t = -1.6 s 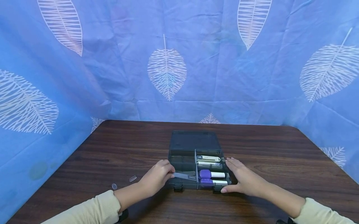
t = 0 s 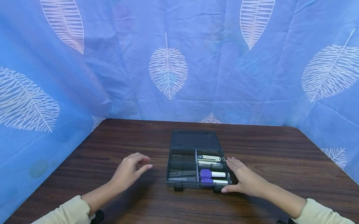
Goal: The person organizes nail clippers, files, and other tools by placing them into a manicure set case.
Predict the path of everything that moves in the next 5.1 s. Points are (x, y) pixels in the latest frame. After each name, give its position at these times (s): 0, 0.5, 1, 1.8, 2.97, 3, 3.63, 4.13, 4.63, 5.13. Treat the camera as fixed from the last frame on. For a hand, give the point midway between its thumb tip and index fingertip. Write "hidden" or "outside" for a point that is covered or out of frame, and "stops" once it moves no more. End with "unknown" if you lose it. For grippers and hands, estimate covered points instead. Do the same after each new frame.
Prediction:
clear artificial nail tip: (134, 177) (134, 177) (134, 177) (141, 171) (167, 158) (168, 158) (184, 154) (189, 160) (188, 164) (188, 164)
left hand: (155, 165) (138, 174) (136, 181) (143, 174) (170, 160) (171, 159) (187, 156) (193, 160) (193, 158) (180, 150)

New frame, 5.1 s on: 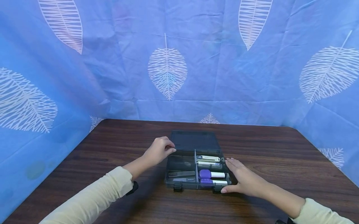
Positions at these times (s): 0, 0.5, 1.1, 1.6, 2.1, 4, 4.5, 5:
clear artificial nail tip: hidden (114, 186) (114, 186) (114, 186) (114, 185) (147, 163) (163, 158) hidden
left hand: (180, 150) (161, 154) (141, 164) (127, 178) (120, 187) (149, 164) (165, 159) unknown

